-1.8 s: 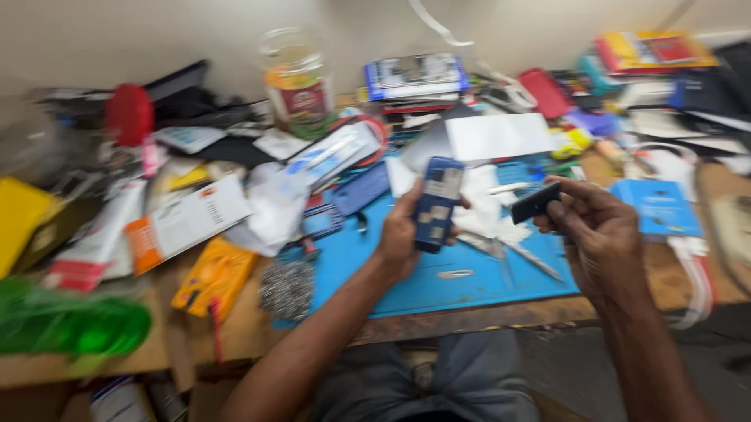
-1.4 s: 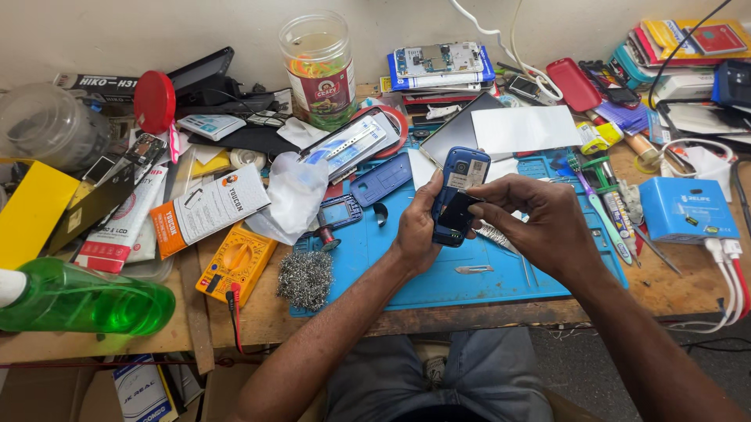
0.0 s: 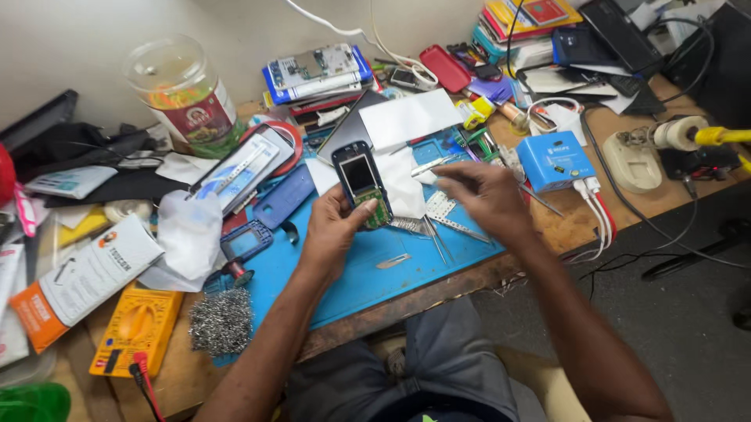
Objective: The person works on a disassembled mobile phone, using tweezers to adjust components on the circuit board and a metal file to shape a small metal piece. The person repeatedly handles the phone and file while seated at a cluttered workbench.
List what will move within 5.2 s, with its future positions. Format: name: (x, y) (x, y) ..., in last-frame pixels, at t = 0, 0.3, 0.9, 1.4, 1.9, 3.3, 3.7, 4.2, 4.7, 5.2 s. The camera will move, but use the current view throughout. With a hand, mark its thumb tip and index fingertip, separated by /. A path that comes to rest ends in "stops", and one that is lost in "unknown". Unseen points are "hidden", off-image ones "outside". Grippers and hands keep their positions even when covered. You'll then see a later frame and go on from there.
blue keypad mobile phone: (363, 185) (368, 187) (372, 189) stops
metal tweezers: (461, 229) (457, 226) (448, 176) (431, 180) stops
right hand: (440, 186)/(436, 170) (466, 237)/(457, 217) (431, 200)/(434, 180) (411, 194)/(418, 181) (410, 195)/(418, 185) stops

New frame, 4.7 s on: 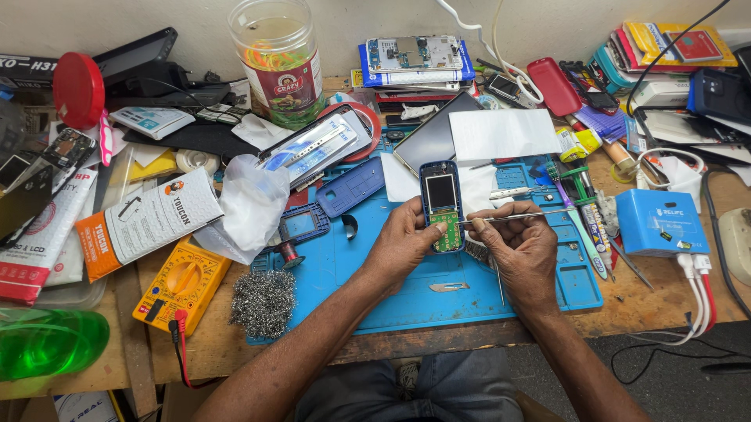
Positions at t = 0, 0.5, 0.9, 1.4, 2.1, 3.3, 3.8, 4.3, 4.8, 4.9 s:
metal tweezers: (514, 217) (511, 217) (512, 218) (513, 218) (514, 222) (515, 217) (526, 194) (522, 192) (548, 190) (545, 188)
right hand: (482, 226)/(493, 215) (478, 225)/(490, 215) (478, 227)/(490, 216) (478, 227)/(490, 217) (477, 228)/(491, 217) (477, 228)/(488, 215) (489, 193)/(497, 184) (484, 196)/(491, 190) (508, 189)/(516, 183) (502, 183)/(512, 176)

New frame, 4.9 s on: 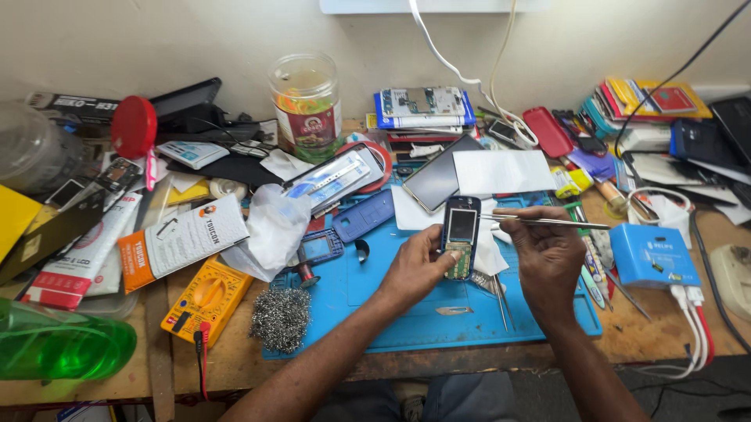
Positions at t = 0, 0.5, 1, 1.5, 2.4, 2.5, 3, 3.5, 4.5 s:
blue keypad mobile phone: (460, 238) (461, 237) (460, 249) (468, 232) (460, 228) (459, 227) (460, 229) (458, 223) (434, 228)
metal tweezers: (546, 222) (499, 206) (503, 177) (507, 145) (562, 206) (549, 237) (534, 261) (551, 260) (436, 262)
left hand: (458, 253)/(460, 236) (459, 254)/(458, 240) (457, 254)/(456, 242) (459, 250)/(460, 234) (459, 244)/(465, 225) (458, 242)/(464, 223) (459, 245)/(468, 228) (457, 240)/(465, 225) (410, 219)/(449, 254)
right hand: (505, 216)/(514, 210) (464, 214)/(467, 206) (457, 208)/(461, 203) (475, 176)/(485, 161) (515, 213)/(520, 207) (505, 236)/(512, 230) (497, 252)/(503, 244) (509, 255)/(516, 248) (447, 244)/(453, 220)

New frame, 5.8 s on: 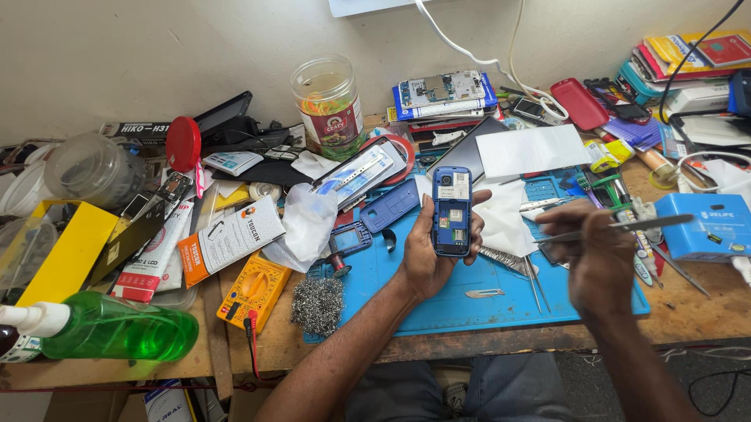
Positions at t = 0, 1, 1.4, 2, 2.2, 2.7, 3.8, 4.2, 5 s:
blue keypad mobile phone: (452, 212) (457, 215) (459, 216) (454, 206) (455, 203) (465, 203) (467, 206) stops
metal tweezers: (615, 229) (509, 221) (512, 224) (562, 214) (564, 228) (533, 239) stops
left hand: (424, 193)/(486, 194) (429, 198)/(485, 202) (430, 202)/(482, 209) (431, 195)/(477, 193) (451, 196)/(460, 186) (488, 236)/(453, 176) (486, 240)/(457, 178) stops
right hand: (590, 210)/(548, 217) (471, 227)/(466, 215) (473, 229)/(467, 216) (509, 212)/(512, 198) (518, 223)/(518, 210) (499, 235)/(496, 220) stops

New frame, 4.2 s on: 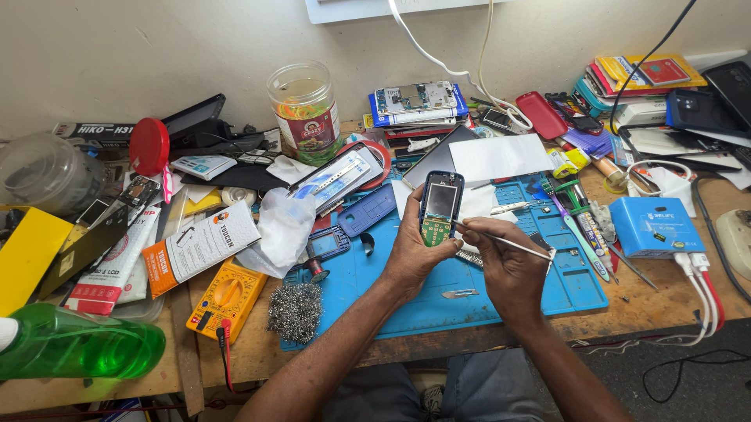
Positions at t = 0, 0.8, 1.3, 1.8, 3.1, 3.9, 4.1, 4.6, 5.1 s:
blue keypad mobile phone: (441, 211) (443, 212) (439, 210) (440, 206) (447, 198) (431, 207) (422, 209) (417, 208) (413, 205)
metal tweezers: (503, 240) (504, 240) (542, 224) (482, 198) (508, 203) (529, 242) (487, 262) (471, 280) (458, 293)
left hand: (460, 244)/(431, 184) (458, 246)/(434, 186) (430, 214)/(433, 180) (424, 203)/(440, 176) (444, 216)/(447, 177) (406, 201)/(441, 192) (391, 199)/(431, 184) (390, 203)/(422, 180) (397, 206)/(406, 185)
right hand: (474, 234)/(472, 223) (474, 234)/(472, 221) (515, 217)/(515, 211) (457, 204)/(460, 167) (461, 210)/(474, 169) (538, 210)/(480, 221) (456, 254)/(451, 247) (430, 255)/(430, 238) (435, 253)/(430, 236)

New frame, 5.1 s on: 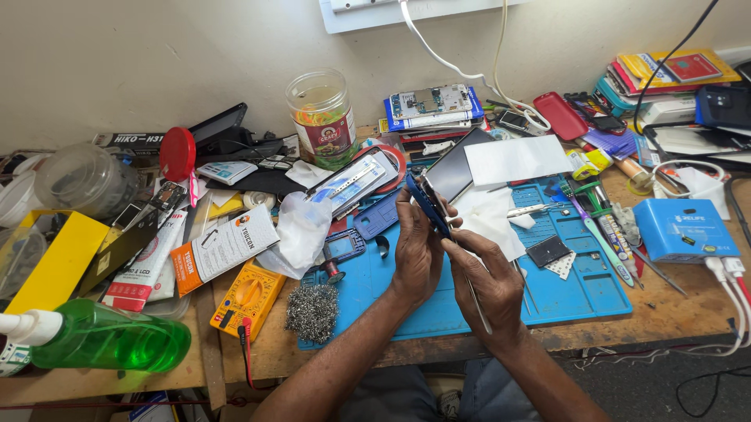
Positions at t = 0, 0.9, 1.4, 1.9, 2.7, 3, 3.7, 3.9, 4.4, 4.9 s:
blue keypad mobile phone: (429, 207) (458, 225) (454, 227) (454, 228) (446, 221) (454, 214) (467, 208) (465, 203) (474, 201) (474, 202)
metal tweezers: (475, 295) (508, 217) (503, 224) (493, 222) (516, 232) (495, 253) (505, 245) stops
left hand: (414, 209)/(422, 187) (430, 208)/(475, 211) (424, 208)/(471, 214) (424, 207)/(468, 211) (416, 200)/(462, 190) (424, 200)/(465, 197) (463, 221)/(465, 209) (460, 217)/(463, 209) (468, 226)/(469, 224) (464, 217)/(449, 187)
right hand: (451, 255)/(446, 239) (465, 216)/(471, 189) (468, 230)/(468, 197) (460, 222)/(457, 196) (481, 213)/(486, 198) (459, 242)/(458, 227) (473, 230)/(474, 217) (469, 235)/(467, 217) (476, 230)/(472, 217) (471, 223)/(468, 211)

